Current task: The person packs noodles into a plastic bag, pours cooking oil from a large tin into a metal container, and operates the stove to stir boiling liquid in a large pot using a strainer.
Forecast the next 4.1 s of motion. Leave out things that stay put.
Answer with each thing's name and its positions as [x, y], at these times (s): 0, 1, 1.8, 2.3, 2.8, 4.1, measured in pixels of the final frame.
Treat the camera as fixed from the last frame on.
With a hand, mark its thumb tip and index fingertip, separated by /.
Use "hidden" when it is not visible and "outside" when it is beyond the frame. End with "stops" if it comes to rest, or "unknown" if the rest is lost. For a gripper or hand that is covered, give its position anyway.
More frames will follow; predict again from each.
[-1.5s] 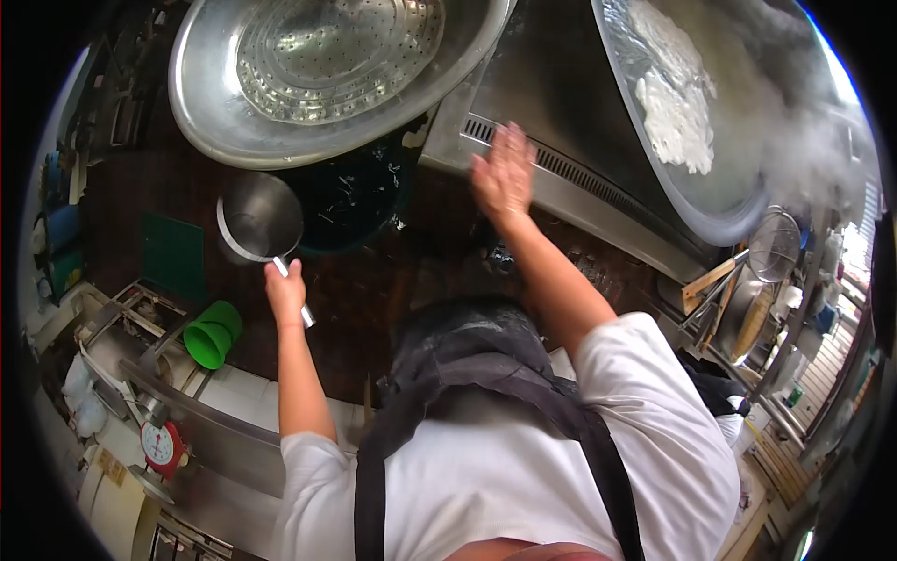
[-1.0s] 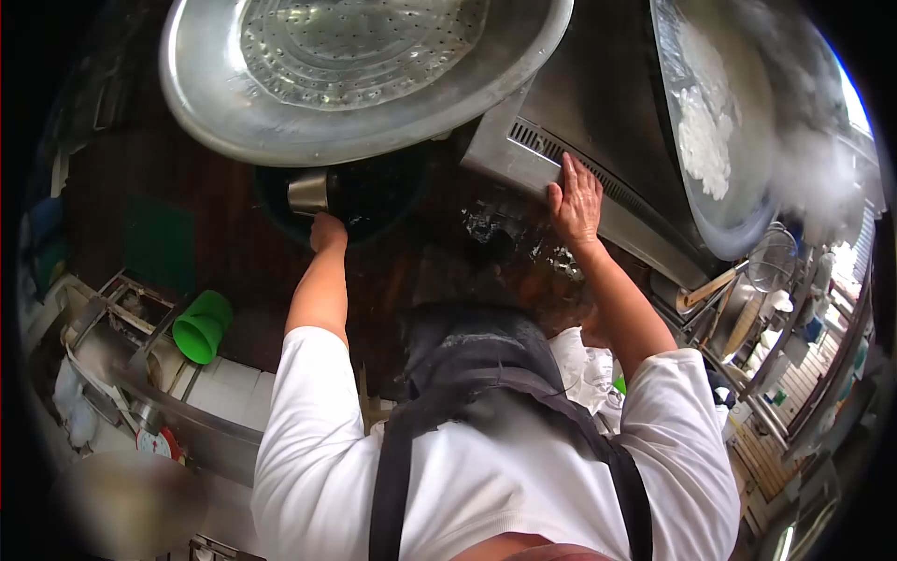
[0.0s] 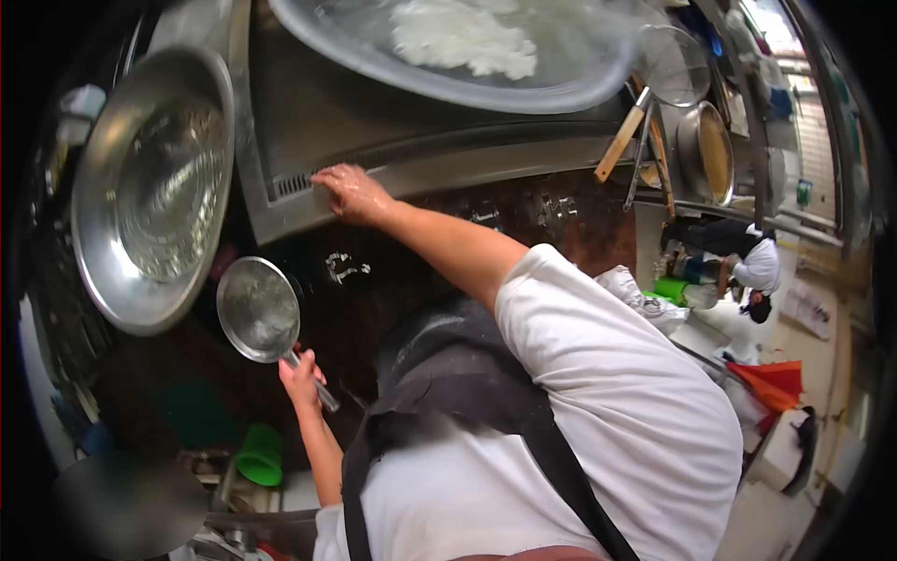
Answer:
steel dipper with handle: [259, 310] [324, 202] [282, 214] [273, 216] [273, 212] [281, 212]
wire strainer with wooden handle: [670, 67] [700, 51] [511, 29] [377, 30] [340, 92] outside
left hand: [310, 350]/[300, 345] [355, 243]/[360, 255] [316, 250]/[321, 266] [303, 258]/[306, 269] [303, 257]/[306, 269] [320, 245]/[331, 262]
right hand: [336, 195]/[323, 179] [645, 142]/[647, 143] [555, 153]/[562, 152] [529, 255]/[535, 233] [509, 226]/[508, 203] [520, 123]/[517, 111]

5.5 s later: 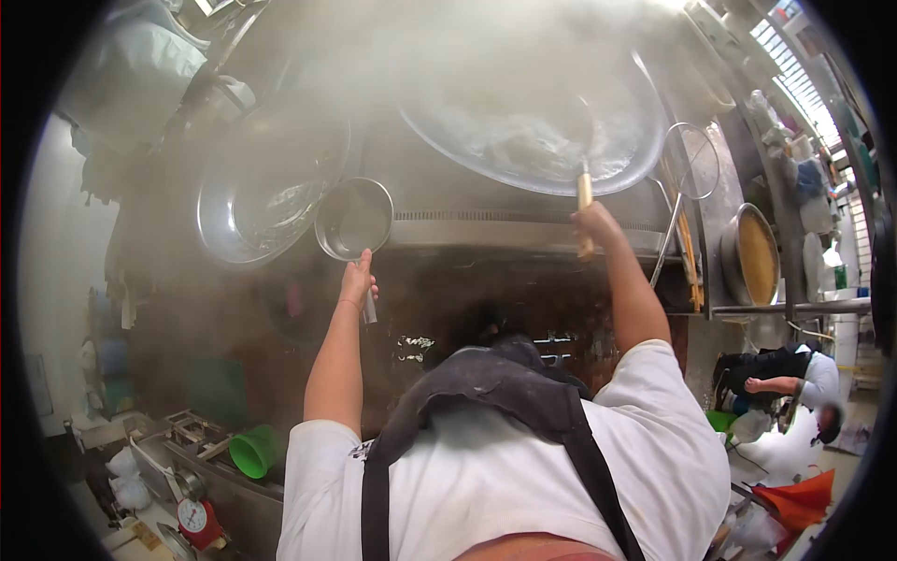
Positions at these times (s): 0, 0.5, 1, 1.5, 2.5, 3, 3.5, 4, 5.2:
wire strainer with wooden handle: [575, 129] [466, 107] [394, 161] [615, 24] [483, 91] [444, 103] [404, 119] [627, 88] [433, 182]
left hand: [368, 249]/[368, 267] [365, 251]/[365, 266] [365, 245]/[364, 262] [368, 246]/[369, 260] [364, 239]/[365, 257] stops
right hand: [571, 218]/[574, 225] [502, 237]/[509, 235] [514, 275]/[517, 251] [632, 111]/[641, 107] [526, 159]/[529, 163] [487, 231]/[495, 229] [501, 279]/[505, 252] [646, 181]/[653, 180] [491, 289]/[498, 270]

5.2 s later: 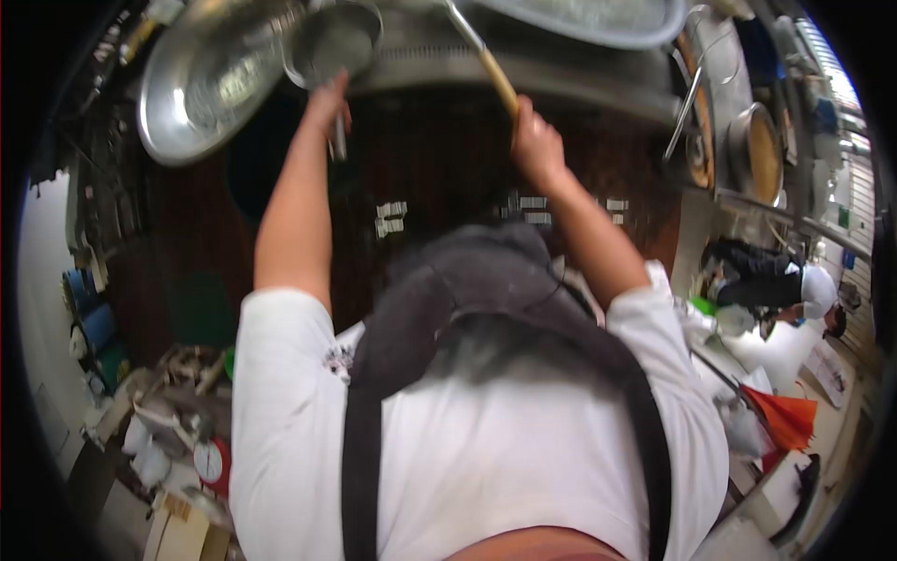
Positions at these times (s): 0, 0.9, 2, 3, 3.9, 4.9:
steel dipper with handle: [332, 45] [333, 39] [327, 44] [277, 7] [153, 207] [317, 166]
wire strainer with wooden handle: [437, 7] [724, 48] [707, 41] stops
left hand: [349, 73]/[346, 96] [351, 61]/[359, 86] [358, 88]/[349, 91] [301, 47]/[281, 53] [198, 211]/[197, 219] [318, 188]/[317, 183]
right hand: [514, 124]/[522, 103] [707, 95]/[713, 94] [570, 73]/[569, 53] [359, 37]/[359, 36] [359, 70]/[373, 55] [314, 79]/[333, 68]

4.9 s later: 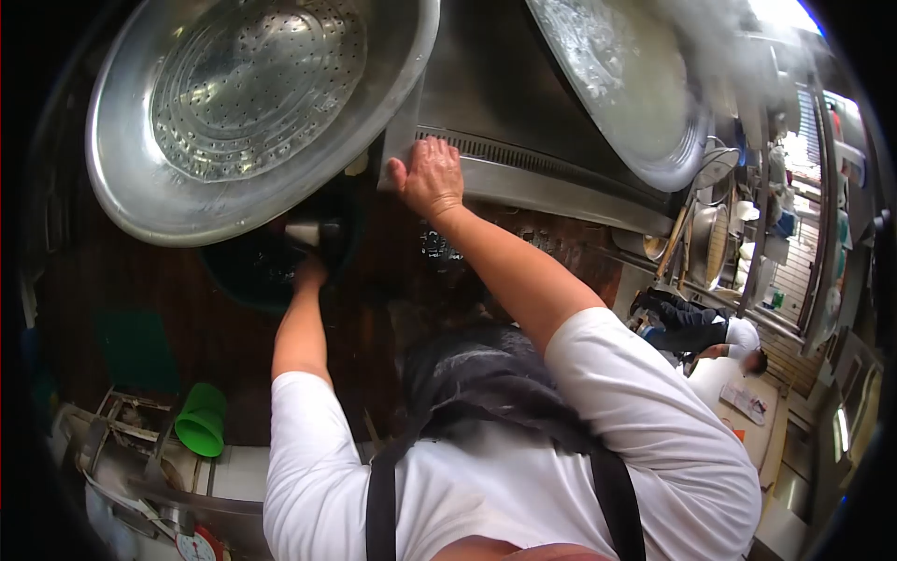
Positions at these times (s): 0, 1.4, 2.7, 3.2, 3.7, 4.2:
steel dipper with handle: [314, 233] [577, 185] [787, 247] [788, 242] hidden hidden
left hand: [316, 262]/[311, 254] [573, 258]/[549, 253] [443, 385]/[441, 393] [490, 365]/[472, 363] [457, 409]/[441, 409] [363, 473]/[347, 463]
right hand: [394, 161]/[419, 152] [567, 198]/[568, 179] [758, 295]/[759, 272] [778, 242]/[776, 246] [759, 236]/[753, 221] [478, 370]/[453, 335]

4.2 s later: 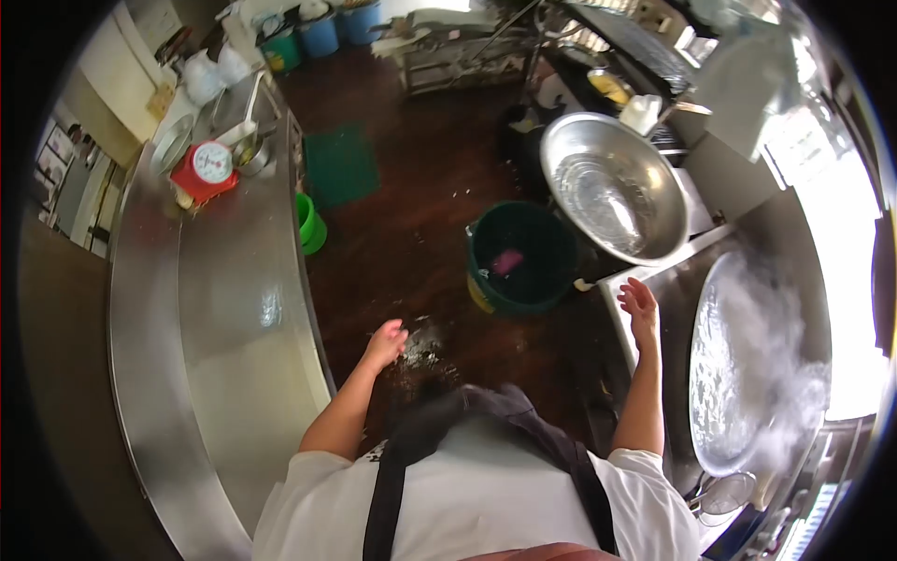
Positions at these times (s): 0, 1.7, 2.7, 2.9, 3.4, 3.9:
left hand: [406, 332]/[400, 323] [293, 39]/[292, 41] outside outside outside outside
right hand: [627, 292]/[629, 280] [408, 62]/[410, 62] [407, 4]/[414, 8] [417, 9]/[422, 13] [412, 8]/[417, 12] [425, 9]/[427, 11]

